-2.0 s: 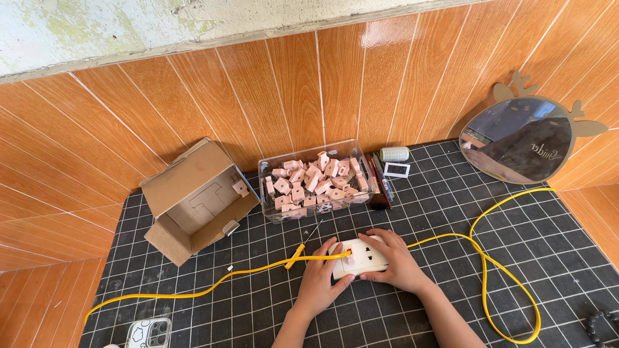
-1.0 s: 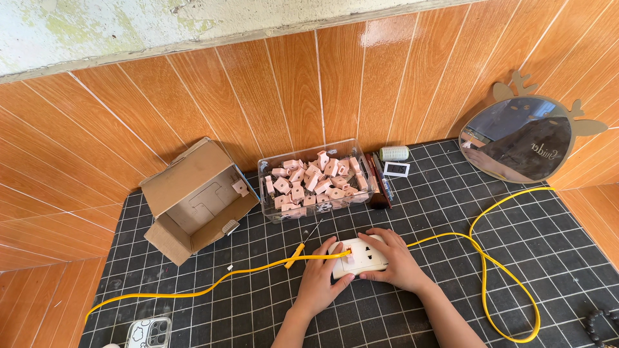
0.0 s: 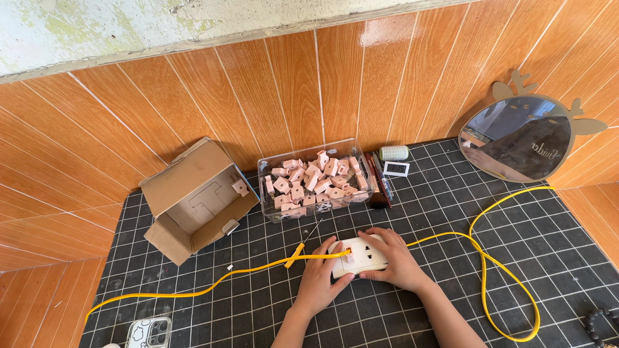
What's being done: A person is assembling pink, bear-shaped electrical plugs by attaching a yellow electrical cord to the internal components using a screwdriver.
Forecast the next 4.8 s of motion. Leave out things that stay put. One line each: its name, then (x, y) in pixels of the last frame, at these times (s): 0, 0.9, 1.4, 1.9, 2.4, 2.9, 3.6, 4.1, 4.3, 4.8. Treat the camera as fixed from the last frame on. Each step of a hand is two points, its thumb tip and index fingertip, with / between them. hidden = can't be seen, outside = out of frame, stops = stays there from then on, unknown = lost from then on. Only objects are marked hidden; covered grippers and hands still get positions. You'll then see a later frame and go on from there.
pink plug with yellow cord: (348, 254) (348, 254) (348, 253) (348, 254) (376, 242) (378, 244) (371, 251) stops
right hand: (359, 276)/(358, 234) (358, 277)/(364, 226) (344, 278)/(346, 240) (347, 263)/(349, 244) (371, 253)/(370, 235) (375, 256)/(372, 238) (369, 262)/(366, 241) (365, 276)/(368, 227) (365, 273)/(367, 230) (365, 273)/(365, 235)

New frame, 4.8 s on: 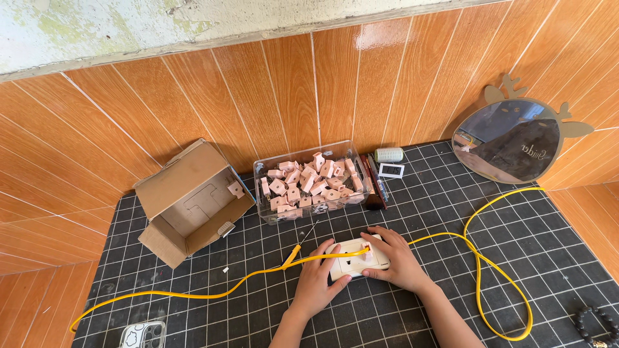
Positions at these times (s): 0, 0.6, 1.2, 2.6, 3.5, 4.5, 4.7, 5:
right hand: (362, 273)/(362, 236) (361, 273)/(362, 235) (362, 273)/(362, 234) (361, 272)/(362, 234) (361, 274)/(369, 224) (362, 273)/(367, 227) (361, 273)/(370, 223) (361, 272)/(363, 234)

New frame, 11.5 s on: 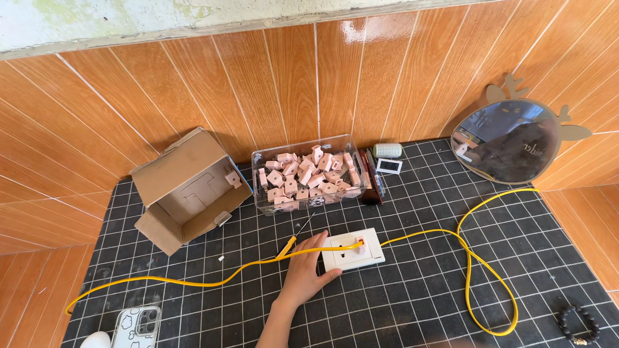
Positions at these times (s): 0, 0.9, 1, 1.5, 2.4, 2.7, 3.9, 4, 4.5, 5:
right hand: (386, 332)/(382, 330) (355, 272)/(366, 220) (355, 271)/(360, 225) (355, 270)/(357, 229) (355, 270)/(357, 230) (355, 270)/(357, 230) (355, 270)/(357, 230) (355, 271)/(360, 225) (355, 270)/(357, 230) (355, 270)/(357, 230)

